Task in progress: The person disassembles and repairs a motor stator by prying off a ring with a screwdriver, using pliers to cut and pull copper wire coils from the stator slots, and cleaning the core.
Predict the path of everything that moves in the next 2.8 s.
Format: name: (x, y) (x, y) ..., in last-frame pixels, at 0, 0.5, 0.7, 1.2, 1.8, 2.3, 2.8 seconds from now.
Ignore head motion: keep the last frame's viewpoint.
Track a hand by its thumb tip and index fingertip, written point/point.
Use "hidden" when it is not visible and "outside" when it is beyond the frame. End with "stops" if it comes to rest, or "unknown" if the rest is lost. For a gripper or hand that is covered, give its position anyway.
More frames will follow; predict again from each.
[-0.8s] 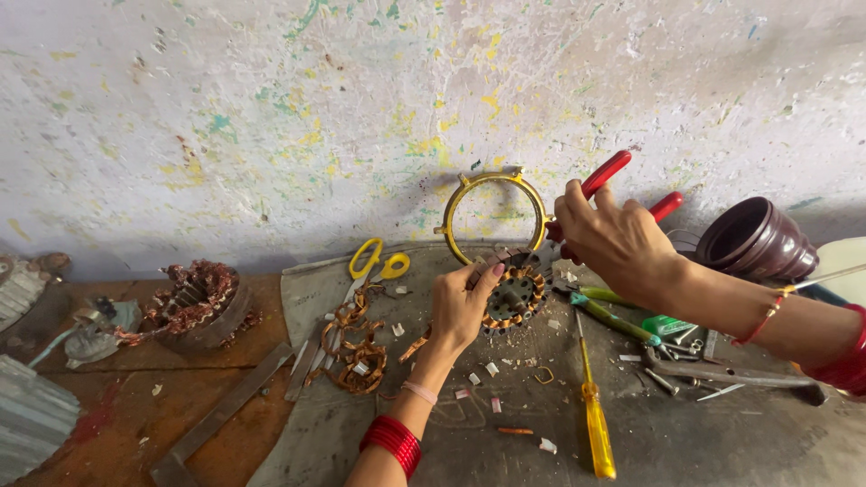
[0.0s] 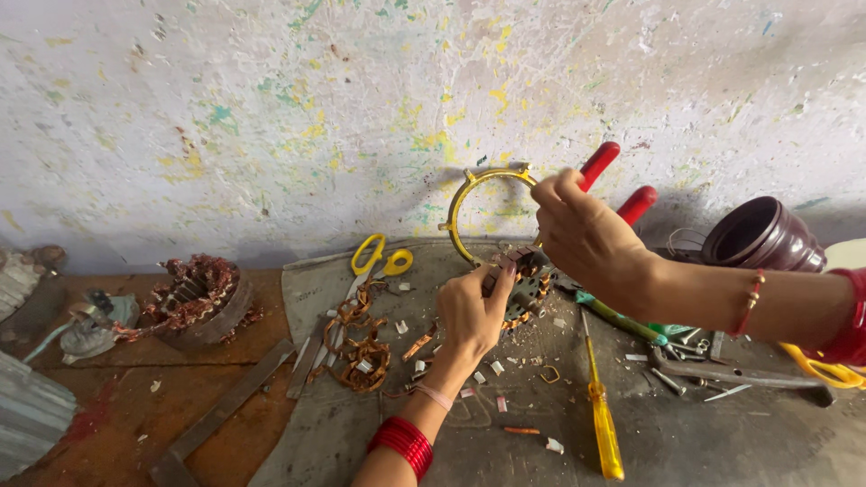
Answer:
red-handled pliers: (579, 214) (592, 230) (600, 233) (592, 227) (583, 229) (599, 222) (594, 225)
left hand: (511, 267)/(502, 287) (514, 269)/(507, 280) (518, 267)/(503, 283) (514, 258)/(510, 257) (503, 255)/(501, 278) (510, 257)/(504, 270) (524, 265)/(511, 272)
right hand: (589, 238)/(578, 207) (583, 250)/(606, 236) (580, 251)/(601, 232) (575, 237)/(571, 219) (565, 230)/(565, 217) (593, 241)/(598, 222) (586, 243)/(586, 217)

